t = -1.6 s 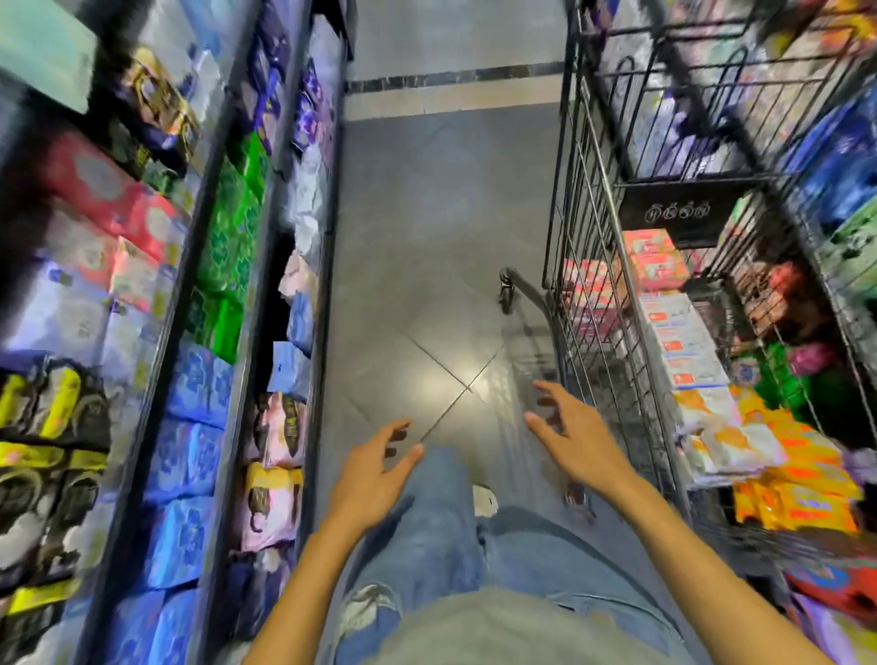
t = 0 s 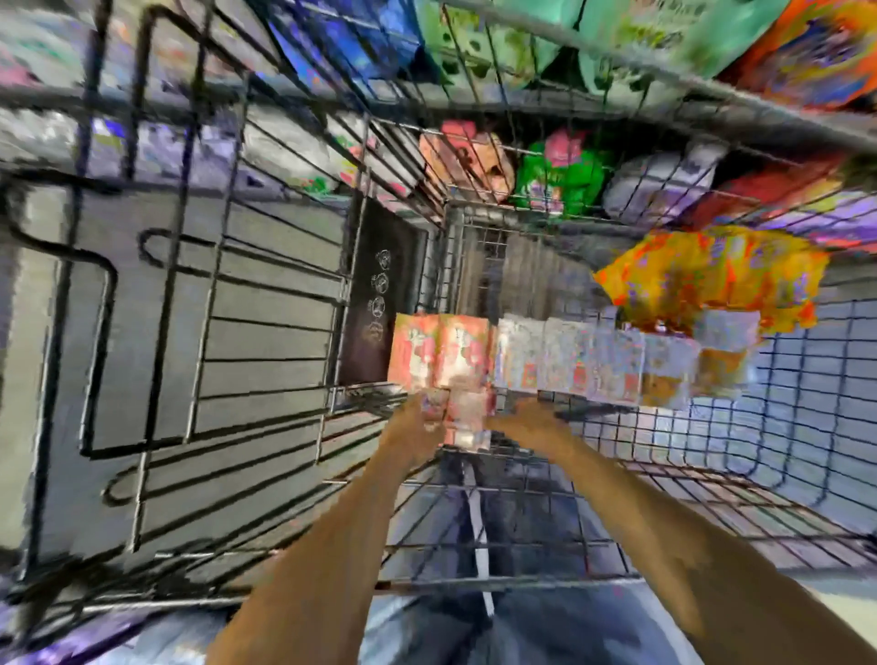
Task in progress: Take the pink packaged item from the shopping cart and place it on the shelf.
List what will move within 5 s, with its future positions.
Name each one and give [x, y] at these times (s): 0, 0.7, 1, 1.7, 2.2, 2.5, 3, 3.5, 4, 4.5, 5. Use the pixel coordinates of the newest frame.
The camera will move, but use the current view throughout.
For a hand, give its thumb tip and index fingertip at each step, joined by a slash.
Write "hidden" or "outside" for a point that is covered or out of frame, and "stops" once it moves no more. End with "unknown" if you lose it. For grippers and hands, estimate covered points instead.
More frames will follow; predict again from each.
pink goat soap box: [433, 409] [444, 412] [444, 418] [442, 433] [602, 647] outside outside outside outside hidden hidden
pink goat soap box: [469, 414] [484, 424] [490, 431] [531, 472] outside outside outside outside outside hidden hidden
left hand: [435, 416]/[425, 414] [450, 426]/[423, 393] [452, 432]/[427, 406] [447, 439]/[437, 411] outside/[610, 602] outside outside outside outside unknown
right hand: [487, 418]/[501, 415] [473, 414]/[492, 392] [484, 430]/[503, 425] [523, 468]/[549, 459] outside outside outside outside outside unknown

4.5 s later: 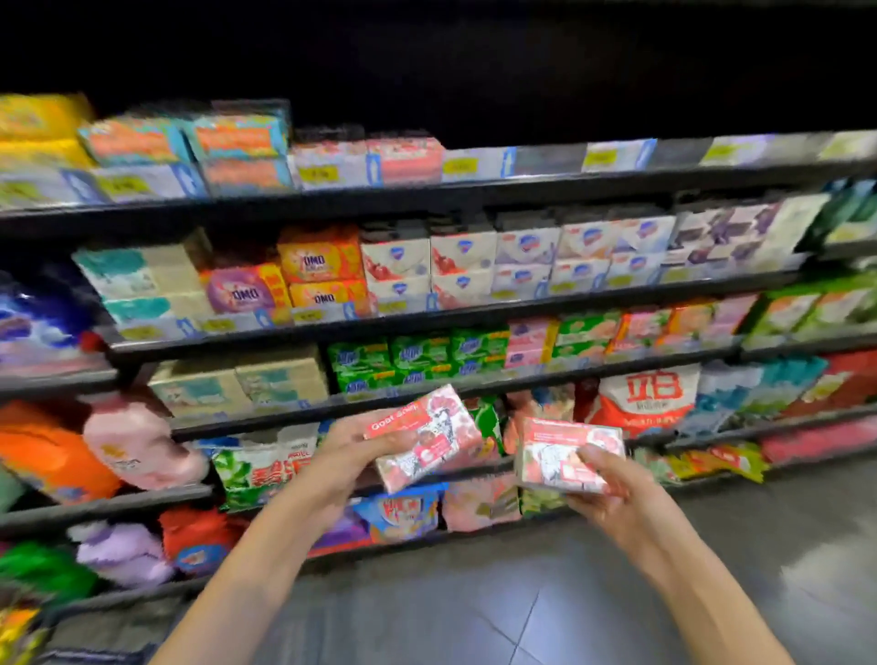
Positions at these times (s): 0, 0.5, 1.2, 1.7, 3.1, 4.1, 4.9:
pink goat soap box: [423, 436] [377, 158] [338, 92] [332, 115] [357, 130] hidden hidden
pink goat soap box: [571, 455] [506, 186] [419, 95] [396, 126] hidden hidden hidden
left hand: [424, 452]/[426, 429] [371, 160]/[377, 142] [353, 88]/[351, 85] [327, 120]/[330, 107] [375, 369]/[341, 345] outside unknown
right hand: [577, 450]/[558, 447] [512, 169]/[515, 167] [419, 99]/[415, 87] [401, 136]/[395, 122] [404, 347]/[394, 311] outside unknown

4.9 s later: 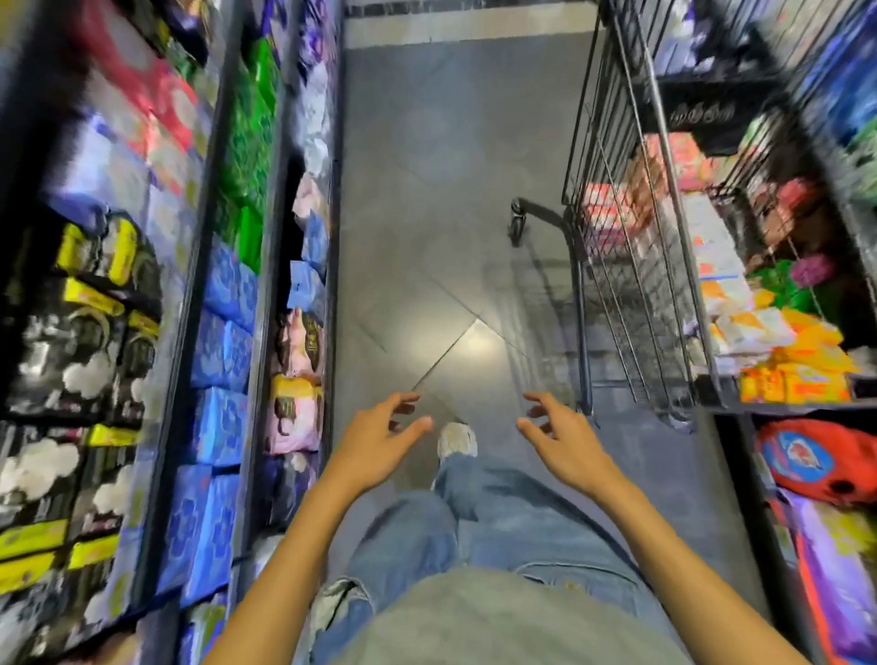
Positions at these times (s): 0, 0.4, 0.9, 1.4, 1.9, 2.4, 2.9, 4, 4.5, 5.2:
pink goat soap box: [606, 196] [606, 196] [606, 196] [606, 196] [606, 196] [606, 196] [605, 203] [620, 180] [673, 114] [663, 106]
pink goat soap box: [611, 217] [611, 217] [611, 217] [611, 217] [611, 217] [611, 217] [614, 222] [639, 205] [722, 140] [559, 200]
left hand: [427, 418]/[421, 394] [412, 269]/[407, 259] [571, 28]/[580, 38] [697, 62]/[703, 70] [620, 175]/[611, 178] [598, 202]/[598, 194] [597, 206]/[599, 201] [618, 182]/[614, 185] [675, 117]/[675, 122] [656, 117]/[666, 111]
right hand: [518, 418]/[522, 392] [496, 262]/[502, 250] [583, 129]/[600, 127] [706, 115]/[706, 124] [643, 199]/[628, 216] [601, 210]/[594, 228] [605, 213]/[612, 230] [633, 203]/[627, 209] [715, 141]/[707, 147] [545, 215]/[551, 196]

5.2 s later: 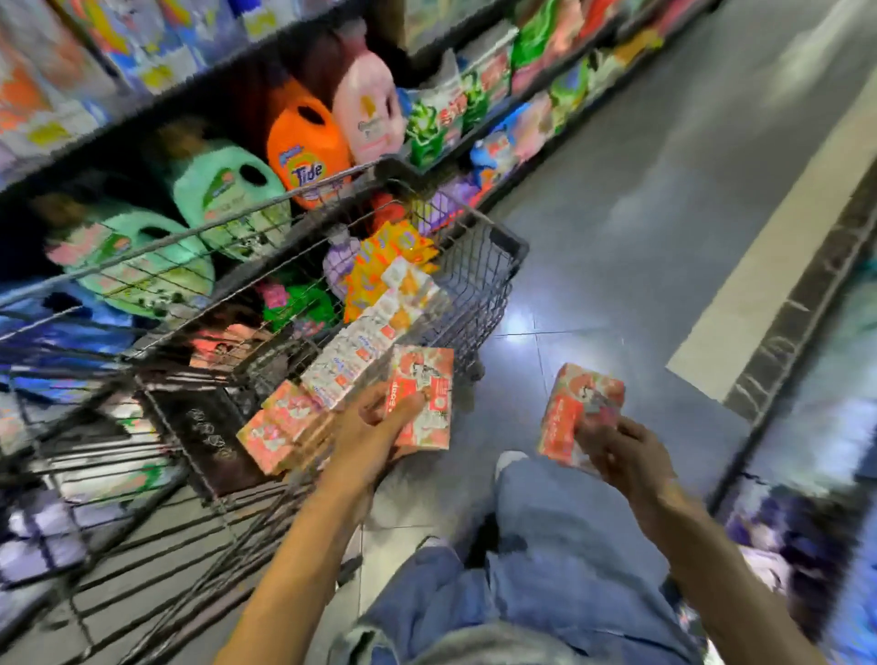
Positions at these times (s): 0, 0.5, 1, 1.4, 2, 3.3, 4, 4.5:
pink goat soap box: [419, 398] [610, 313] [616, 200] [635, 52] outside outside outside outside
pink goat soap box: [580, 415] [768, 364] [745, 193] [734, 83] outside outside outside outside
left hand: [423, 400]/[420, 392] [616, 316]/[613, 312] [623, 195]/[614, 202] [640, 45]/[631, 52] outside outside outside outside
right hand: [580, 427]/[579, 427] [761, 368]/[756, 362] [738, 197]/[731, 199] [729, 92]/[725, 89] outside outside outside outside

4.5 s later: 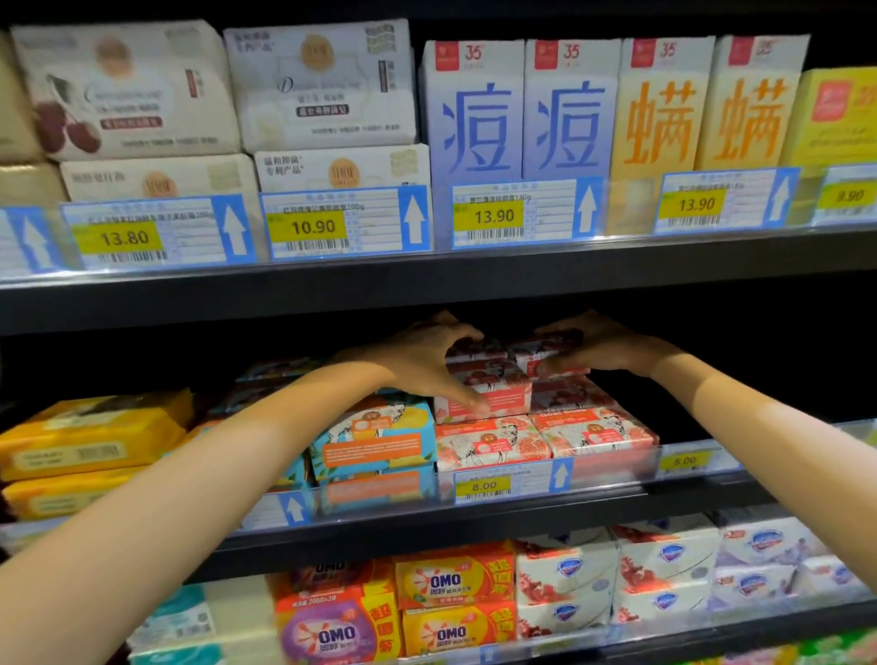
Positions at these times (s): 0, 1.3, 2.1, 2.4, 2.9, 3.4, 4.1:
pink goat soap box: [485, 389] [494, 407] hidden hidden hidden hidden hidden
pink goat soap box: [548, 357] [560, 392] hidden hidden hidden hidden hidden
left hand: [490, 405]/[485, 337] [533, 461]/[492, 360] outside unknown
right hand: [537, 371]/[531, 331] [532, 422]/[541, 369] outside unknown

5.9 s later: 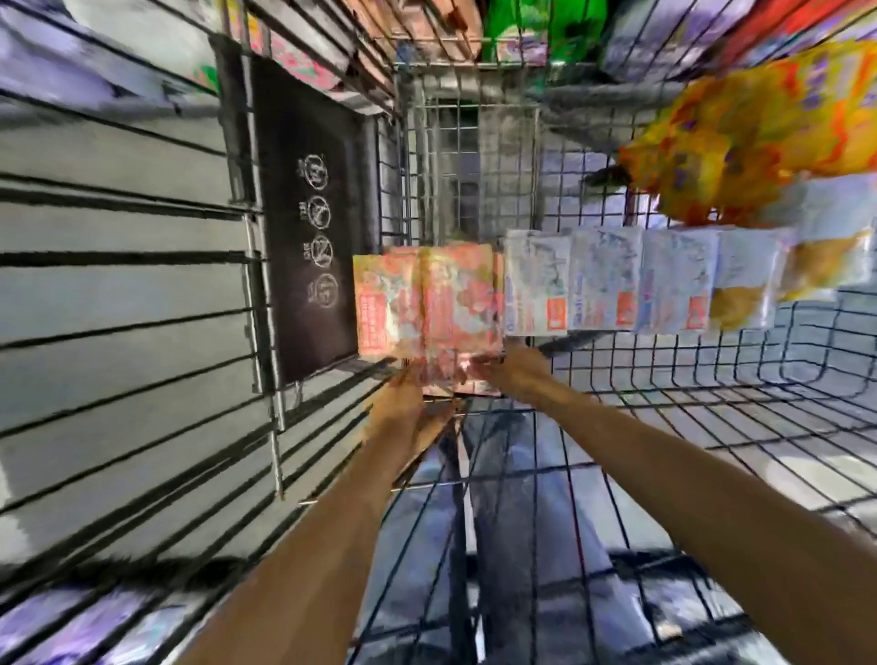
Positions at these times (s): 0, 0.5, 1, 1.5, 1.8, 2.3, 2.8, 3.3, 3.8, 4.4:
pink goat soap box: [438, 372] [440, 364] [451, 364] [462, 374] [469, 408] [537, 475] outside outside outside hidden
pink goat soap box: [478, 370] [488, 370] [519, 365] [540, 375] [575, 408] outside outside outside outside hidden
right hand: [464, 365]/[486, 359] [477, 360]/[494, 353] [503, 362]/[517, 336] [527, 386]/[533, 375] [561, 409]/[563, 403] outside outside outside outside unknown

